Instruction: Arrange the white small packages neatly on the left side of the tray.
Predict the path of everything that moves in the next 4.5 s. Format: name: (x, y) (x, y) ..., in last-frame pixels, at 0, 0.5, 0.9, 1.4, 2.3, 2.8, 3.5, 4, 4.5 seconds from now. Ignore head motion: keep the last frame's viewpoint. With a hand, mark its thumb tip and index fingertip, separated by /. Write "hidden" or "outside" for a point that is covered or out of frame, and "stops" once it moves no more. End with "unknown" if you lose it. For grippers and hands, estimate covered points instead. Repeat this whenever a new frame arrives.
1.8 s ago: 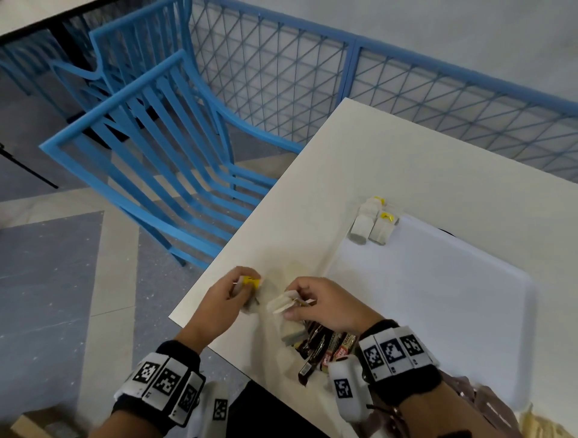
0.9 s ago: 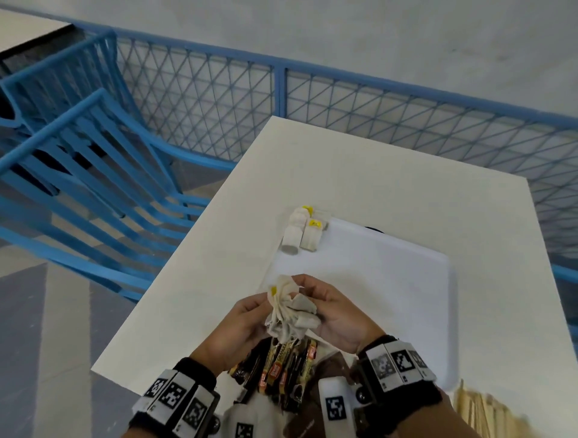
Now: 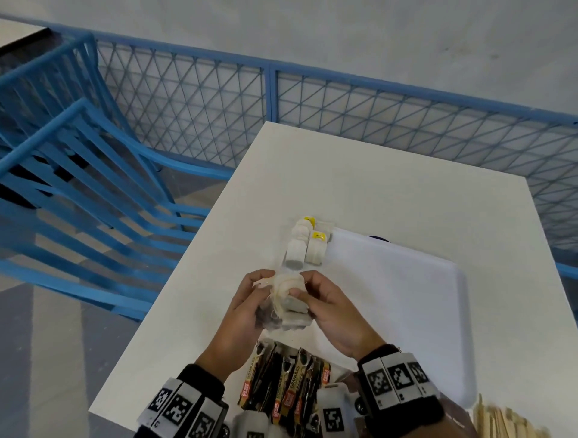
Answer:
bunch of white tea bags: (284, 301) (262, 293) (260, 298) (259, 298) (229, 297) (234, 295) (241, 295) (241, 295) (229, 296)
white tea bag: hidden hidden hidden (279, 266) (311, 256) (313, 255) (297, 248) stops
left hand: (273, 287)/(279, 277) (254, 282)/(269, 289) (259, 282)/(272, 274) (261, 290)/(274, 289) (241, 290)/(248, 278) (245, 291)/(254, 278) (250, 283)/(263, 277) (251, 281)/(260, 274) (243, 297)/(259, 280)
right hand: (292, 289)/(288, 284) (267, 278)/(263, 274) (267, 277)/(275, 271) (285, 268)/(286, 268) (314, 265)/(324, 258) (316, 261)/(333, 248) (265, 291)/(264, 286) (266, 294)/(266, 289) (274, 293)/(268, 282)

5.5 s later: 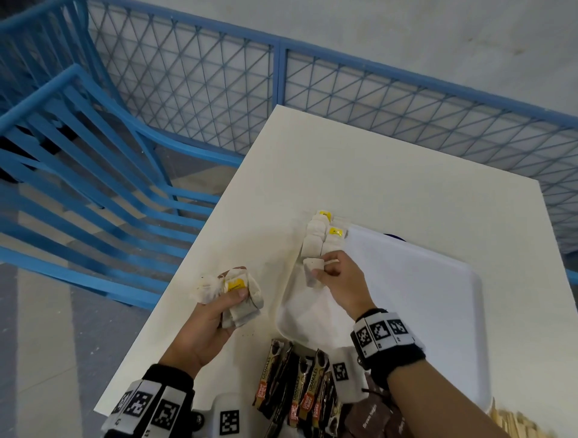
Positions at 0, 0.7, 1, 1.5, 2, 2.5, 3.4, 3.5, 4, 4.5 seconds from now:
bunch of white tea bags: (233, 294) (236, 294) (241, 292) (244, 295) (240, 299) (241, 301) (247, 299) (247, 300) (240, 303) (235, 306)
white tea bag: (313, 269) (312, 255) stops
white tea bag: hidden hidden hidden (281, 288) (327, 274) (328, 264) stops
yellow-tagged tea bag: hidden hidden hidden hidden hidden hidden hidden hidden (281, 292) (307, 274)
left hand: (247, 294)/(250, 275) (251, 298)/(256, 276) (255, 290)/(258, 273) (268, 292)/(270, 277) (260, 302)/(259, 275) (263, 296)/(260, 277) (269, 280)/(279, 287) (272, 281)/(280, 289) (265, 303)/(270, 284) (250, 305)/(257, 289)
right hand: (312, 269)/(320, 261) (311, 258)/(315, 256) (308, 252)/(317, 245) (282, 288)/(278, 286) (330, 281)/(335, 276) (329, 271)/(337, 266) (264, 299)/(271, 292) (266, 299)/(272, 293) (283, 294)/(284, 293) (307, 277)/(310, 279)

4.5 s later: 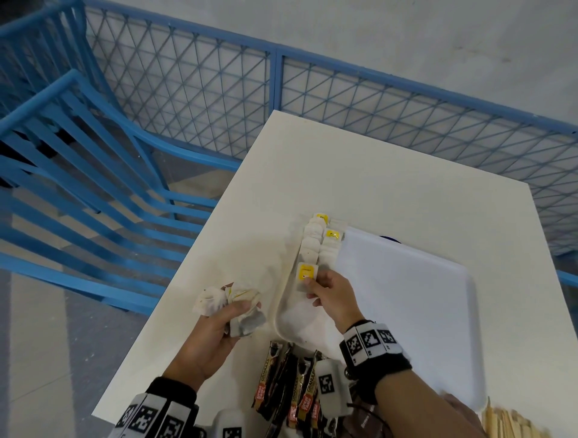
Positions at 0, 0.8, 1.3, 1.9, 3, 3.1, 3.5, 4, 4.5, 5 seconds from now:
bunch of white tea bags: (234, 307) (239, 303) (247, 305) (252, 310) (256, 315) (256, 316) (252, 312) (254, 309) (261, 313) (249, 312)
yellow-tagged tea bag: hidden hidden hidden (286, 292) (326, 285) (325, 280) (322, 272) stops
left hand: (249, 306)/(256, 290) (253, 299)/(260, 286) (270, 289)/(274, 282) (272, 305)/(277, 294) (270, 309)/(284, 299) (270, 311)/(282, 300) (267, 303)/(276, 295) (272, 299)/(277, 289) (282, 310)/(286, 299) (270, 306)/(275, 293)
right hand: (305, 279)/(308, 281) (299, 266)/(311, 267) (275, 293)/(279, 294) (295, 296)/(291, 289) (332, 284)/(335, 285) (330, 279)/(333, 280) (326, 269)/(331, 271) (297, 278)/(297, 285) (280, 308)/(282, 307) (285, 312)/(289, 311)

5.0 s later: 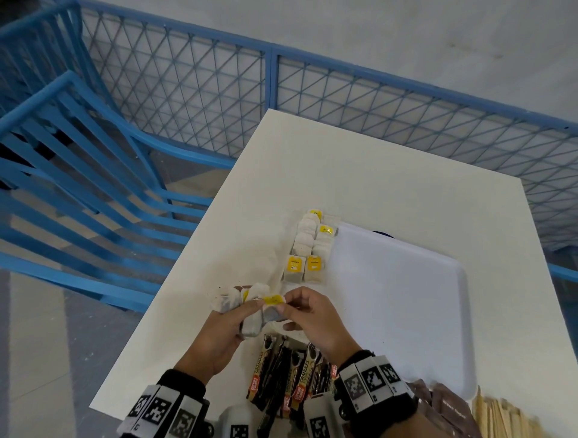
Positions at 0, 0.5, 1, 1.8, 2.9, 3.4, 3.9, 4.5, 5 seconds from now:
bunch of white tea bags: (242, 305) (233, 305) (223, 304) (244, 304) (246, 302) (243, 305) (246, 305) (255, 303) (247, 308)
yellow-tagged tea bag: (273, 303) (296, 283) (294, 277) stops
white tea bag: hidden hidden hidden hidden (284, 308) (315, 276) (314, 272) (316, 267) (316, 267)
white tea bag: hidden hidden hidden hidden hidden hidden hidden (270, 283) (282, 291)
left hand: (263, 299)/(268, 287) (249, 296)/(251, 283) (238, 297)/(244, 284) (256, 291)/(264, 281) (258, 290)/(272, 285) (253, 295)/(269, 290) (256, 291)/(270, 288) (261, 287)/(277, 289) (261, 295)/(272, 295)
right hand: (278, 305)/(282, 304) (301, 289)/(298, 287) (289, 284)/(304, 281) (260, 302)/(267, 299) (288, 312)/(289, 292) (320, 282)/(331, 272) (318, 275)/(330, 265) (272, 289)/(278, 291) (276, 300)/(272, 293)

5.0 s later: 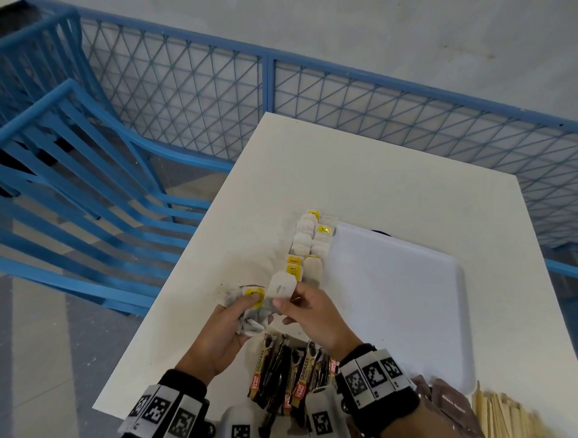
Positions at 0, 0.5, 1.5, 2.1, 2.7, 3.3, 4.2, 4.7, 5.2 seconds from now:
bunch of white tea bags: (247, 307) (244, 307) (250, 310) (249, 316) (247, 320) (240, 316) (241, 312) (261, 306) (261, 315)
white tea bag: (280, 289) (318, 283) (312, 271) stops
yellow-tagged tea bag: hidden hidden (259, 294) (263, 299) (273, 298) (272, 299) (291, 283) stops
yellow-tagged tea bag: hidden hidden hidden hidden hidden hidden hidden (270, 295) (288, 291)
left hand: (260, 294)/(271, 294) (252, 294)/(260, 292) (259, 291)/(272, 292) (255, 296)/(271, 296) (271, 305)/(269, 308) (254, 301)/(255, 307) (251, 301)/(254, 297) (275, 318)/(278, 300) (280, 307)/(282, 301)
right hand: (275, 298)/(271, 292) (309, 293)/(323, 288) (262, 300)/(265, 294) (269, 294)/(274, 296) (277, 292)/(282, 290) (272, 315)/(270, 299) (286, 290)/(307, 268) (257, 299)/(265, 299) (281, 300)/(278, 297)

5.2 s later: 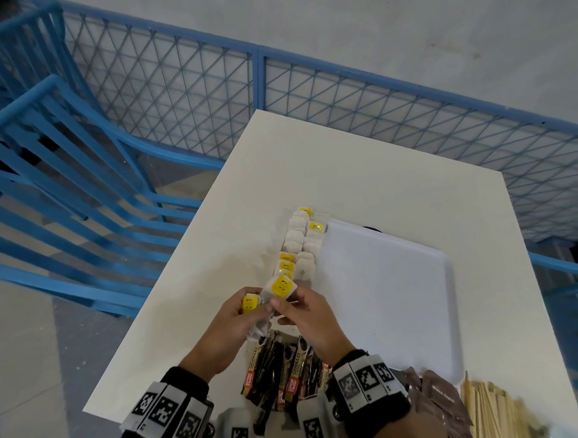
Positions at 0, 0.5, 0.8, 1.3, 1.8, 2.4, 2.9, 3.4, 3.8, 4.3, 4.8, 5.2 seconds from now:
bunch of white tea bags: (254, 312) (251, 313) (254, 312) (247, 307) (238, 315) (242, 323) (244, 306) hidden hidden hidden hidden hidden
yellow-tagged tea bag: (281, 287) (307, 291) (302, 287) stops
white tea bag: hidden hidden hidden (280, 307) (283, 294) (280, 293) stops
white tea bag: hidden hidden hidden hidden hidden hidden hidden (289, 313) (288, 309) (303, 309) (300, 295) (300, 296)
yellow-tagged tea bag: hidden hidden hidden hidden hidden hidden hidden (257, 306) (254, 304) (271, 312) (287, 304) (287, 306)
left hand: (273, 304)/(275, 298) (262, 310)/(266, 297) (263, 310)/(264, 298) (265, 293)/(265, 295) (254, 297)/(256, 300) (246, 289)/(259, 298) (241, 284)/(259, 300) (288, 308)/(292, 303) (281, 305)/(280, 308) (269, 311)/(277, 307) (280, 313)/(278, 306) (281, 305)/(271, 293)
right hand: (274, 297)/(271, 294) (303, 297)/(311, 289) (301, 293)/(313, 276) (281, 307)/(274, 283) (286, 299)/(289, 298) (279, 296)/(293, 294) (254, 320)/(259, 311) (294, 309)/(291, 307) (294, 313)/(293, 308) (307, 303)/(307, 301) (301, 298)/(309, 295) (304, 290)/(316, 285)

